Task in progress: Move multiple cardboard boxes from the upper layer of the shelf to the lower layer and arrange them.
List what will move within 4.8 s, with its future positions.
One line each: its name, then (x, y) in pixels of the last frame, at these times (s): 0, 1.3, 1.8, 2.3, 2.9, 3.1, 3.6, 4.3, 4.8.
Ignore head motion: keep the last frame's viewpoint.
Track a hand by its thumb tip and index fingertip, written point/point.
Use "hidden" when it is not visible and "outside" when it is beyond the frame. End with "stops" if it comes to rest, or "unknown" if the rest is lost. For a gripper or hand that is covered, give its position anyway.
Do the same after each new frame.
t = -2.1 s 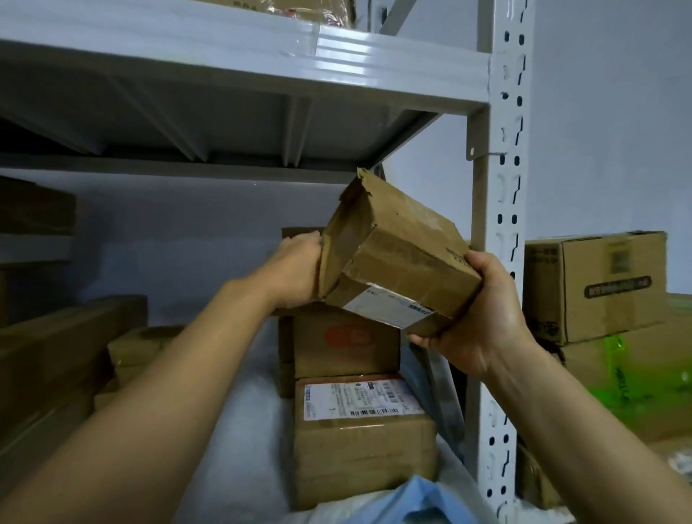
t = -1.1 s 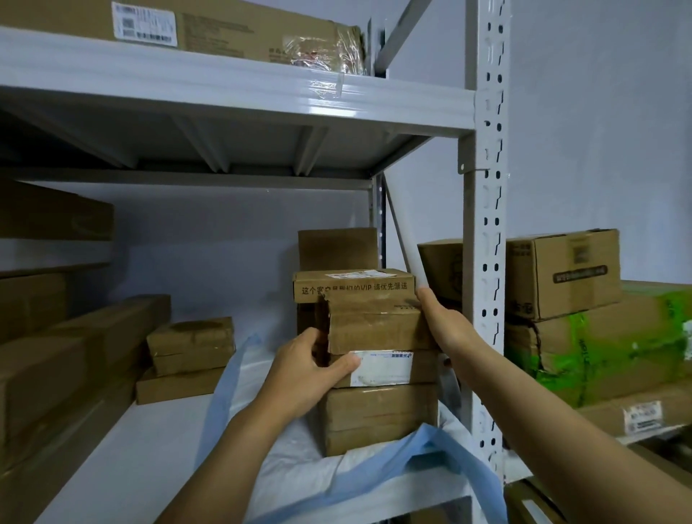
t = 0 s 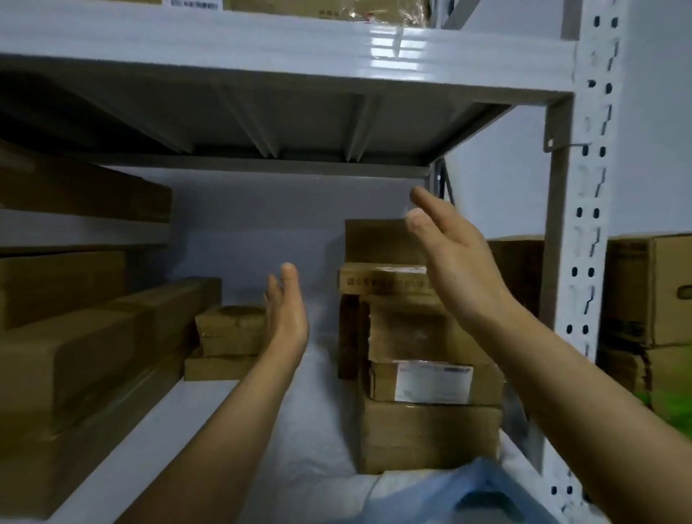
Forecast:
small taped cardboard box: (231, 330) (253, 306) (275, 301) (289, 301) (285, 292) (283, 276) (228, 206) (422, 169) (438, 175)
flat plain cardboard box: (220, 366) (220, 366) (245, 353) (246, 351) (245, 346) (244, 324) (230, 289) (302, 267) (431, 286)
left hand: (287, 253)/(276, 265) (221, 305)/(217, 299) (244, 378)/(248, 342) (244, 372)/(248, 338) (255, 365)/(232, 337) (266, 345)/(228, 318) (255, 282)/(210, 277) (285, 305)/(289, 247) (394, 294)/(421, 251)
right hand: (410, 204)/(415, 174) (273, 287)/(278, 307) (298, 310)/(284, 309) (310, 316)/(296, 309) (307, 300)/(294, 302) (305, 286)/(293, 287) (270, 212)/(273, 210) (468, 175)/(457, 175) (483, 172)/(478, 173)

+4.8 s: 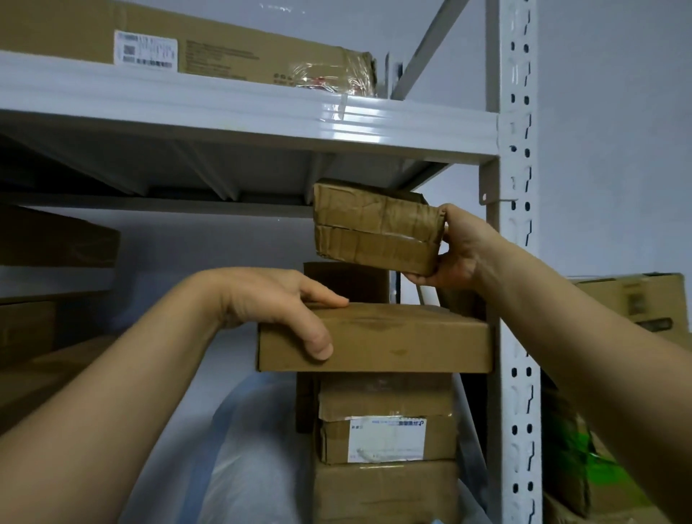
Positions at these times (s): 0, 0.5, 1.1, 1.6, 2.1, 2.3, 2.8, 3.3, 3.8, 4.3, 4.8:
small taped cardboard box: (378, 227) (381, 239) (365, 276) (359, 288) stops
flat plain cardboard box: (374, 338) (386, 344) (386, 344) (386, 344) (386, 346) (391, 350) (396, 357) outside stops
long narrow box with brown tape: (49, 384) (49, 384) (49, 384) (49, 384) (49, 384) (49, 384) (49, 384) (49, 384) (49, 384) (49, 384) outside
left hand: (332, 352)/(364, 302) (332, 271)/(309, 254) (312, 241)/(334, 262) (312, 254)/(333, 287) (287, 282)/(295, 304) (276, 286)/(289, 305) (297, 294)/(322, 319) (243, 314)/(257, 328) (106, 403)/(146, 408) outside outside
right hand: (420, 224)/(416, 224) (422, 233)/(418, 234) (395, 245)/(400, 265) (392, 270)/(392, 285) (387, 252)/(386, 262) (398, 269)/(401, 270) (399, 276)/(410, 297) (382, 270)/(386, 293) (134, 411)/(116, 412) outside outside/(29, 398)

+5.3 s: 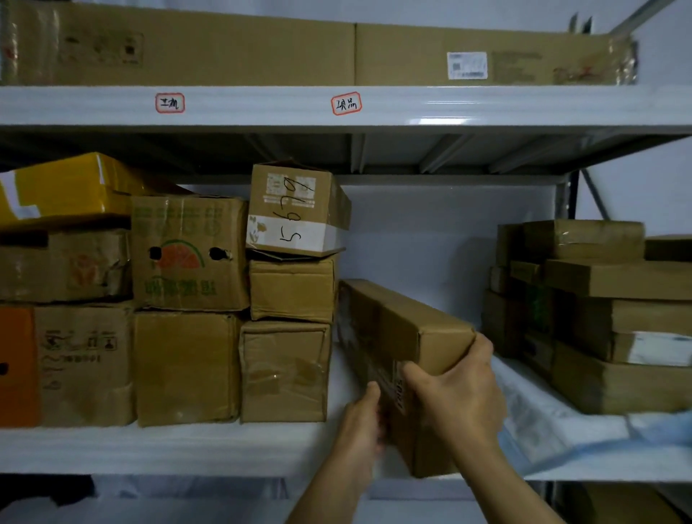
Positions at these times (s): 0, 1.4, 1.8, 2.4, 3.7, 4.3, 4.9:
long narrow box with brown tape: (405, 367) outside outside outside outside hidden hidden
left hand: (376, 385)/(394, 404) outside outside outside outside (308, 337)/(304, 352) (279, 164)/(253, 185)

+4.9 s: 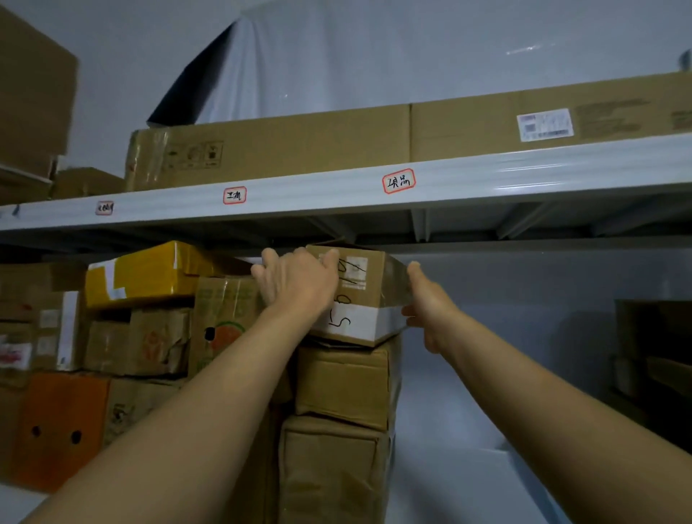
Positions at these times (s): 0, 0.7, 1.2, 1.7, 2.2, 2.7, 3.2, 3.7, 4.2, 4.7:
white-striped box marked 5679: (357, 295) (474, 321) (528, 390) (478, 401) (484, 411) (572, 461) outside hidden outside outside
small brown box with barcode label: (348, 380) (348, 380) (348, 380) (348, 380) (384, 380) (416, 415) outside outside outside outside
left hand: (330, 245)/(306, 266) (474, 293)/(473, 239) (568, 403)/(586, 390) (332, 342)/(302, 344) (364, 334)/(330, 348) (379, 396)/(388, 394) outside unknown
right hand: (411, 263)/(392, 285) (563, 280)/(522, 324) (549, 387)/(528, 431) (498, 380)/(491, 431) (518, 403)/(507, 445) outside unknown

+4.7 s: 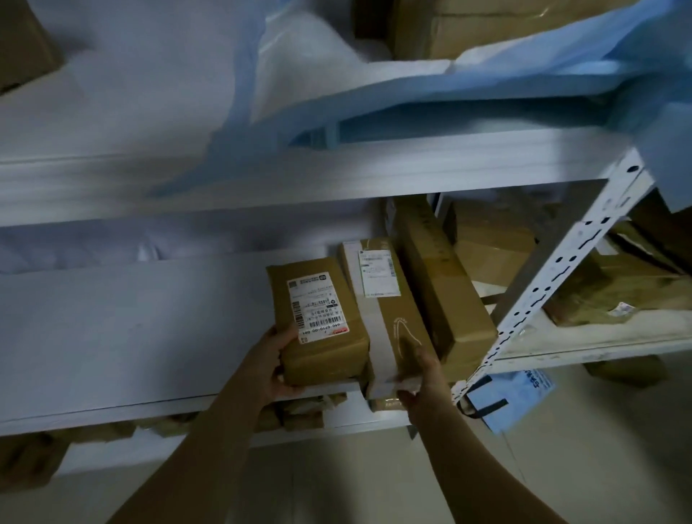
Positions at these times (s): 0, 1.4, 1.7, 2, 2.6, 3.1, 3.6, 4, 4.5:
white-striped box marked 5679: (384, 319) (383, 362) stops
small brown box with barcode label: (317, 321) (397, 296) (393, 294) (399, 295) stops
left hand: (299, 325)/(295, 325) (385, 280)/(394, 310) (362, 291)/(374, 314) (253, 321)/(250, 333) unknown
right hand: (407, 350)/(410, 355) (437, 298)/(441, 292) (432, 291)/(443, 282) (295, 282)/(288, 291) unknown

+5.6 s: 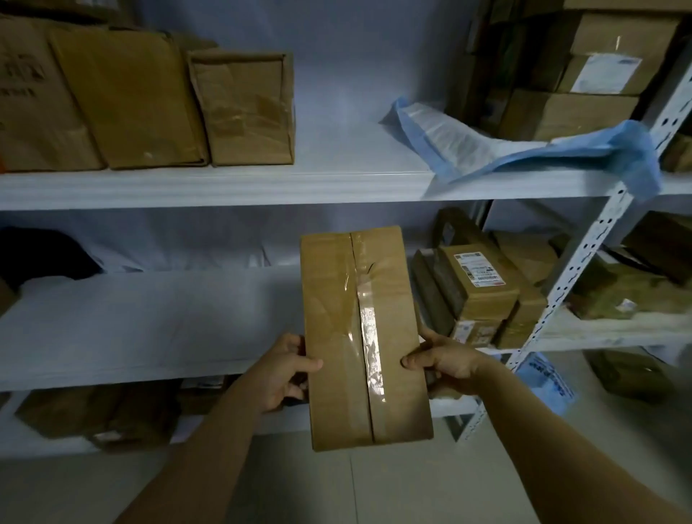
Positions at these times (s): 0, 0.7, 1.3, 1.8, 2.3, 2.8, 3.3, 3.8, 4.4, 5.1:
watermelon-print cardboard box: (363, 337) (394, 316) (411, 285) (412, 275) (410, 299) stops
cardboard box with yellow sticker: (243, 108) (243, 108) (243, 108) (243, 108) (243, 108) (266, 100) (292, 87) (310, 168) (350, 308) (431, 260)
left hand: (323, 364)/(314, 347) (380, 313)/(374, 306) (393, 288)/(387, 291) (377, 276)/(377, 281) (217, 147)/(222, 154) (226, 64)/(226, 84) (269, 46)/(230, 60) (280, 191)/(269, 181) (325, 320)/(326, 319) (418, 241)/(414, 241)
right hand: (402, 366)/(399, 325) (413, 317)/(418, 313) (425, 296)/(427, 311) (420, 289)/(421, 297) (302, 149)/(293, 153) (291, 18)/(274, 43) (327, 60)/(317, 66) (351, 209)/(344, 196) (365, 335)/(381, 319) (466, 238)/(460, 239)

